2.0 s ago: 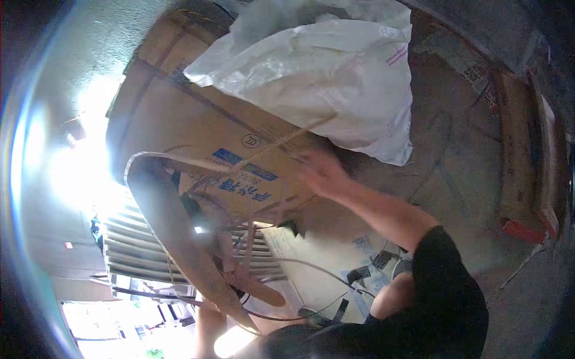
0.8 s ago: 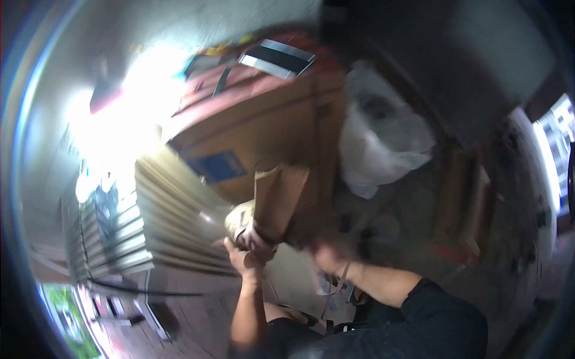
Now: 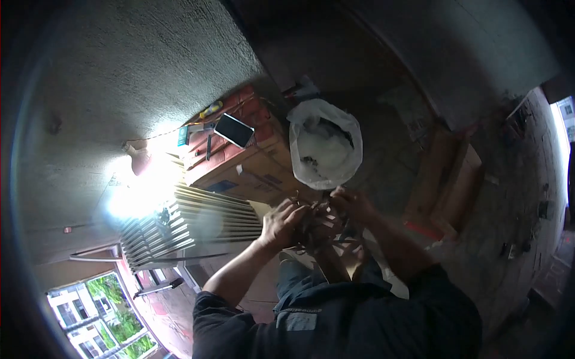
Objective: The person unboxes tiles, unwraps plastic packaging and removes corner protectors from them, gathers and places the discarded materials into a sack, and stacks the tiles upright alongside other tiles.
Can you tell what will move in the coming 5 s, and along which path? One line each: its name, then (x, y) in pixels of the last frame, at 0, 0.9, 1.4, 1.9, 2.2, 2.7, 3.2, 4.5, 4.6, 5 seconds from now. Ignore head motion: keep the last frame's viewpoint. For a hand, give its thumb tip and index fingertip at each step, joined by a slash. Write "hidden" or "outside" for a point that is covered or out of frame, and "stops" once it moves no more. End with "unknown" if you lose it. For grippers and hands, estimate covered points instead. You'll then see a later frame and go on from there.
bundle of cardboard and packing straps: (323, 224) (326, 134) (324, 157) (324, 163) (315, 144) (323, 146) stops
white woven sack: (325, 145) (325, 145) (338, 147) (322, 145) (329, 150) (333, 149) (320, 138) (309, 131) stops
black corner protector: hidden hidden hidden hidden hidden hidden hidden (298, 197) (304, 188) (323, 195)
left hand: (306, 223)/(309, 207) (295, 158)/(290, 146) (315, 180)/(311, 183) (305, 194)/(306, 192) (308, 178)/(310, 180) (313, 178)/(314, 175) (293, 138)/(293, 136) (302, 196)/(299, 193) (315, 194)/(309, 190) (329, 205)/(323, 198)
right hand: (333, 205)/(330, 200) (333, 119)/(342, 114) (307, 158)/(306, 146) (315, 156)/(317, 153) (307, 145)/(308, 143) (295, 122)/(301, 125) (324, 125)/(326, 126) (347, 207)/(349, 207) (348, 206)/(349, 205) (359, 207)/(362, 204)

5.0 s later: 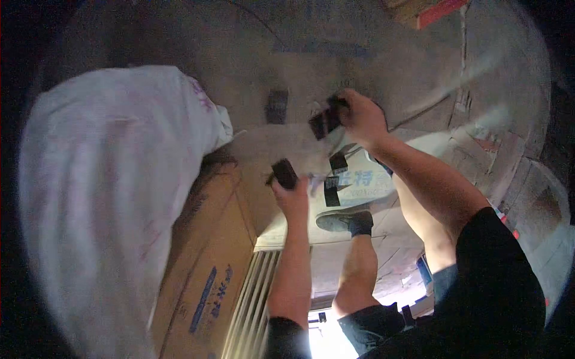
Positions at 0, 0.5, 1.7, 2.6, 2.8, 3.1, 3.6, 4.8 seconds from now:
black corner protector: (277, 106) hidden (291, 90) hidden hidden hidden hidden hidden
black corner protector: (339, 162) hidden (336, 177) hidden hidden hidden hidden hidden
bunch of thin packing straps: (422, 112) (422, 112) (422, 112) (422, 112) (422, 112) (391, 92) (453, 222) hidden

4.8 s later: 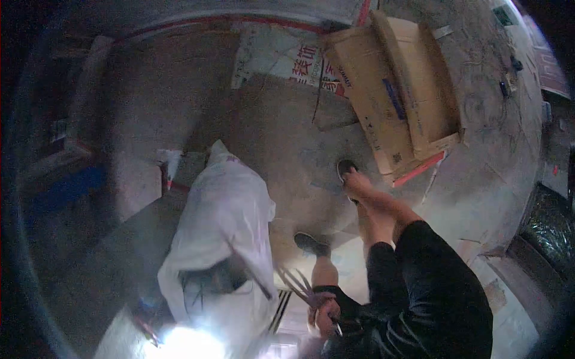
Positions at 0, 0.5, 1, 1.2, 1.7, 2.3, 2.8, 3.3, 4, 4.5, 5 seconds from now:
white woven sack: (220, 247) (220, 247) (220, 247) (220, 247) (220, 247) (220, 247) (220, 247) (220, 247) (214, 211) (237, 177) (237, 177)
bunch of thin packing straps: (310, 296) (305, 246) (370, 232) (408, 299) hidden outside hidden (94, 310) hidden hidden hidden
left hand: (335, 304)/(337, 305) (331, 250)/(330, 250) (354, 180)/(379, 181) (422, 227)/(434, 244) unknown
right hand: (346, 184)/(346, 177) (321, 152)/(323, 147) (399, 297)/(383, 282) (454, 346)/(473, 319) unknown

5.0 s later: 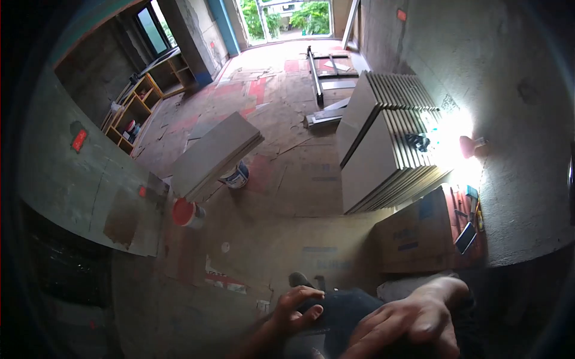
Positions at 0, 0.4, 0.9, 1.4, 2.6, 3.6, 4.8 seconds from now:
large square tile: (368, 166) (368, 166) (368, 166) (368, 166) (339, 166) (364, 168) (365, 168)
left hand: (322, 309)/(322, 296) (276, 223)/(279, 215) (300, 106)/(301, 107) (378, 106)/(375, 107) (354, 110)/(351, 115) (379, 110)/(373, 112) (383, 112)/(375, 113)
right hand: (446, 350)/(392, 321) (399, 180)/(270, 147) (385, 183)/(386, 191) (383, 188)/(383, 194) (359, 179)/(357, 182) (402, 125)/(406, 132) (422, 148)/(426, 149)

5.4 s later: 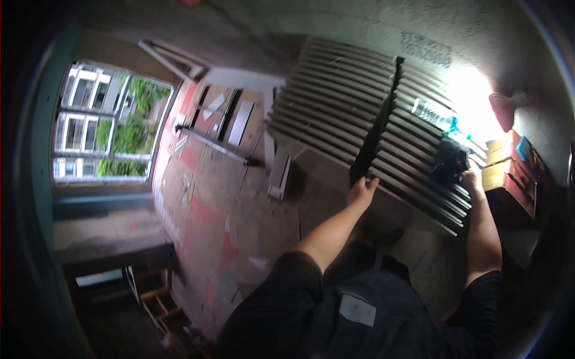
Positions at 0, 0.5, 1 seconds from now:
right hand: (463, 170)/(463, 161) (466, 169)/(468, 165) (424, 203)/(426, 206)

